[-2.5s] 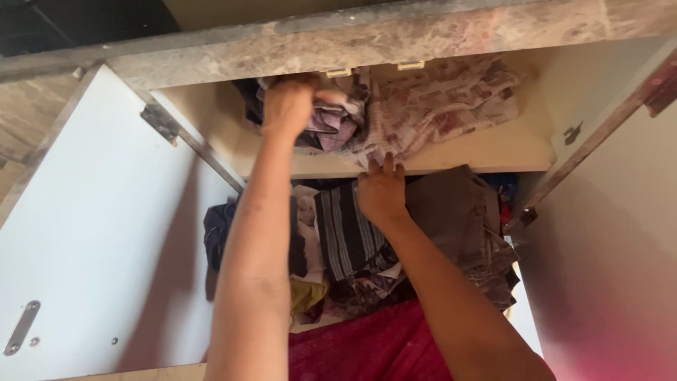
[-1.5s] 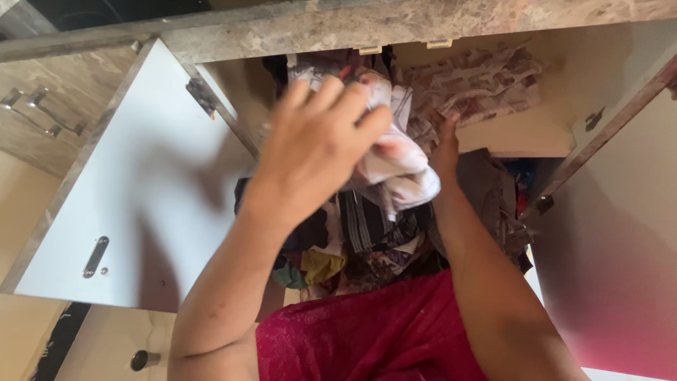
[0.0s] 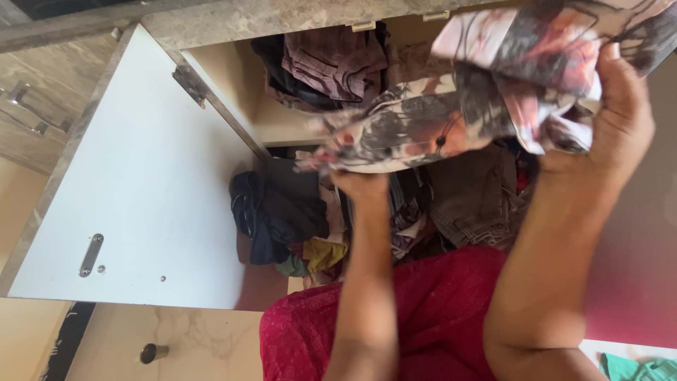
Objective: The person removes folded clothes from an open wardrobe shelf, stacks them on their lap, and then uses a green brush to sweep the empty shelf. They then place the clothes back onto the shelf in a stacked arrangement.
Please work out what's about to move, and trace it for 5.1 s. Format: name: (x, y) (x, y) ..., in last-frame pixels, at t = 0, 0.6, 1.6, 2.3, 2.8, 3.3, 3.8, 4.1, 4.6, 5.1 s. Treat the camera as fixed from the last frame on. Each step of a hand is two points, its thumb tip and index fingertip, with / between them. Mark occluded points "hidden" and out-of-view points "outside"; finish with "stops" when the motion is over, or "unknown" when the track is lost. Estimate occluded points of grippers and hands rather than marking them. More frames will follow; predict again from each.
floral print shirt: (476, 101) (375, 166) (342, 164) (336, 174) (382, 173) (376, 177) stops
purple plaid shirt: (333, 64) (333, 64) (333, 64) (333, 64) (333, 64) (333, 64) (333, 64) (333, 64) (333, 64) (368, 64)
crumpled navy garment: (259, 217) (259, 217) (259, 217) (244, 227) (254, 192) (279, 194) (282, 189) (275, 196) (291, 178) (291, 178)
left hand: (327, 147)/(338, 140) (281, 189)/(259, 186) (316, 179)/(273, 171) (276, 204)/(265, 185) (296, 174)/(269, 152) (319, 179)/(296, 161) (319, 178)/(296, 160) (313, 183)/(293, 164) (323, 67)/(285, 54) (347, 62)/(329, 52)
right hand: (603, 52)/(593, 44) (466, 156)/(480, 133) (364, 148)/(378, 131) (357, 163)/(384, 121) (410, 158)/(422, 123) (387, 218)/(361, 170) (386, 220)/(362, 173) (381, 196)/(369, 161) (386, 152)/(396, 137) (386, 133)/(401, 111)

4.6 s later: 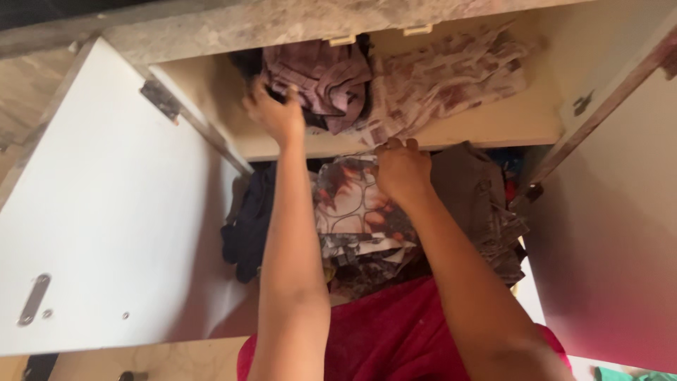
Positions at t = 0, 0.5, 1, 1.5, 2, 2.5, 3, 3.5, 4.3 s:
purple plaid shirt: (317, 76) (338, 87) (318, 169) (369, 212) (373, 213) (401, 261) stops
folded dark navy garment: hidden hidden (334, 91) (334, 91) (334, 91) (334, 91) (334, 91) (334, 91) (361, 153)
left hand: (297, 87)/(256, 77) (322, 81)/(302, 72) (294, 156)/(281, 135) (320, 160)/(314, 150) (386, 204)/(373, 181) (332, 121)/(298, 109) (330, 120)/(316, 96) (338, 114)/(331, 89) (325, 126)/(331, 102)
right hand: (370, 174)/(380, 156) (368, 153)/(382, 129) (386, 127)/(386, 129) (393, 181)/(409, 133) (393, 186)/(396, 147) (390, 187)/(393, 156) (388, 189)/(395, 159) (386, 189)/(394, 158) (431, 105)/(431, 103)

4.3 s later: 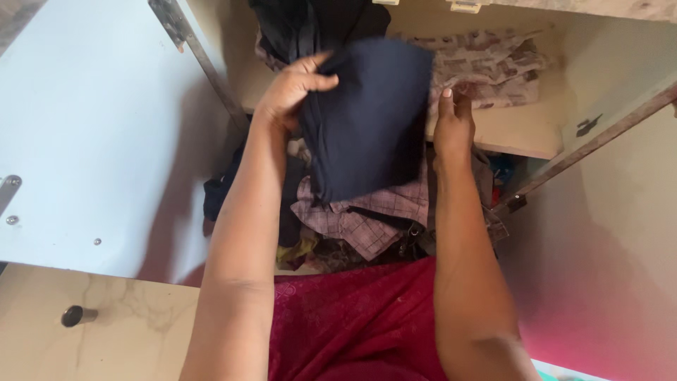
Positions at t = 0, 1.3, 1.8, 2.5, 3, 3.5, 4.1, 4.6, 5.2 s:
folded dark navy garment: (365, 119) (387, 185) (405, 226) stops
folded grey garment: (312, 26) (339, 43) (340, 40) (344, 42) (369, 55) (343, 128) (382, 148) (393, 172) (383, 179)
left hand: (335, 83)/(347, 61) (347, 84)/(309, 72) (302, 37)/(280, 25) (313, 33)/(286, 18) (344, 58)/(324, 28) (321, 99)/(321, 83) (342, 103)/(340, 85) (391, 175)/(387, 143) (389, 196)/(390, 171)
right hand: (446, 94)/(446, 94) (396, 158)/(397, 153) (395, 155)/(398, 150) (393, 156)/(398, 149) (413, 116)/(434, 106) (417, 102)/(402, 108) (427, 144)/(448, 105) (425, 170)/(431, 134) (405, 222)/(383, 152)

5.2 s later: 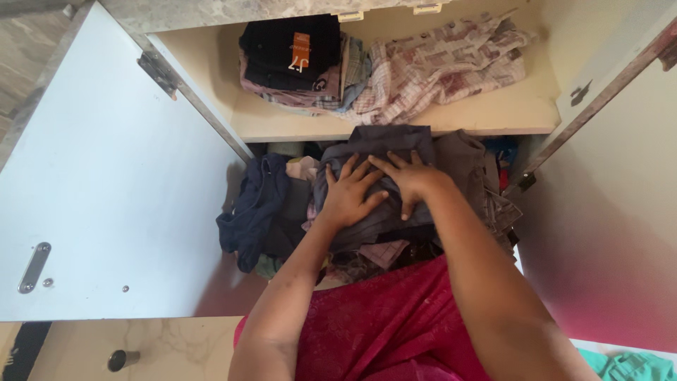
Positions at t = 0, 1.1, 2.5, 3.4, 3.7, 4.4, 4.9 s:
folded grey garment: (376, 182) (362, 232) stops
black garment with orange tag: (291, 50) (288, 53) (354, 171) (365, 180) stops
mauve shirt with black lettering: (294, 93) (294, 93) (294, 93) (294, 93) (294, 93) (293, 47) (274, 43)
left hand: (386, 197)/(382, 172) (274, 66)/(258, 52) (300, 149)/(298, 126) (282, 113)/(282, 95) (295, 101)/(292, 69) (304, 117)/(303, 60) (266, 60)/(260, 51)
right hand: (406, 218)/(372, 156) (376, 180)/(367, 143) (391, 160)/(399, 123) (387, 192)/(376, 154) (383, 188)/(375, 154) stops

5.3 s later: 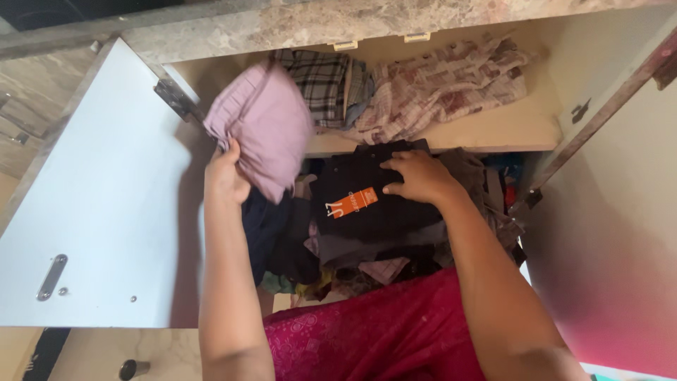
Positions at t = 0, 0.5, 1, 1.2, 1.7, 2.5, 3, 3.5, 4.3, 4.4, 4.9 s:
mauve shirt with black lettering: (262, 125) (373, 203) (368, 205) (370, 200) (380, 246) stops
black and white plaid shirt: (317, 85) (317, 85) (317, 85) (317, 85) (317, 85) (317, 85) (307, 81) (281, 77) (373, 200) (373, 196) (362, 182)
left hand: (236, 138)/(239, 126) (313, 221)/(354, 214) (325, 208)/(343, 207) (315, 158)/(318, 147) (328, 111)/(338, 100) (321, 117)/(329, 108) (323, 121)/(316, 101) (265, 87)/(256, 78) (320, 222)/(344, 222) (315, 218)/(336, 220) (319, 135)/(321, 103)
right hand: (389, 193)/(385, 165) (435, 132)/(436, 128) (390, 235)/(360, 183) (392, 235)/(360, 182) (391, 235)/(359, 185) (390, 234)/(360, 184) (389, 234)/(358, 184) (380, 226)/(357, 180) (422, 137)/(424, 139) (398, 164)/(411, 144) (372, 228)/(343, 184)

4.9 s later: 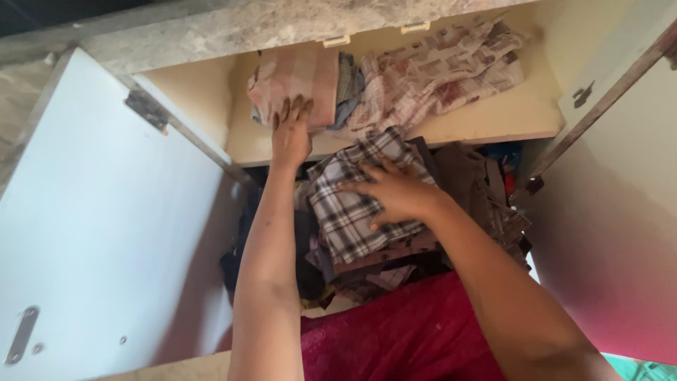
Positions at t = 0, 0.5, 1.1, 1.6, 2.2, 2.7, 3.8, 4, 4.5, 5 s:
black and white plaid shirt: (368, 196) (387, 247) (387, 247) (387, 247) (387, 247) (387, 247) (387, 247) (387, 247) hidden hidden
pink and white checked shirt: (296, 85) (286, 72) (229, 134) (353, 159) (360, 188) (392, 146) stops
white thin-checked shirt: (345, 76) (345, 76) (345, 76) (345, 76) (345, 76) (345, 76) (333, 200) (329, 199) (332, 205) (340, 201)
light blue shirt: (351, 101) (351, 101) (351, 101) (351, 101) (351, 101) (351, 101) (351, 101) (351, 101) (351, 101) (300, 87)
left hand: (308, 136)/(308, 101) (291, 101)/(290, 88) (213, 161)/(205, 151) (310, 218)/(335, 204) (293, 167)/(304, 156) (290, 120)/(295, 97) (398, 273)/(401, 219) (392, 276)/(400, 223) (299, 142)/(298, 129) (324, 134)/(324, 98)
right hand: (374, 234)/(339, 188) (370, 232)/(338, 186) (361, 234)/(331, 185) (442, 121)/(423, 124) (367, 222)/(329, 181) (367, 220)/(332, 179) (414, 136)/(412, 134) (371, 176)/(361, 162) (362, 221)/(330, 185) (367, 223)/(333, 182)

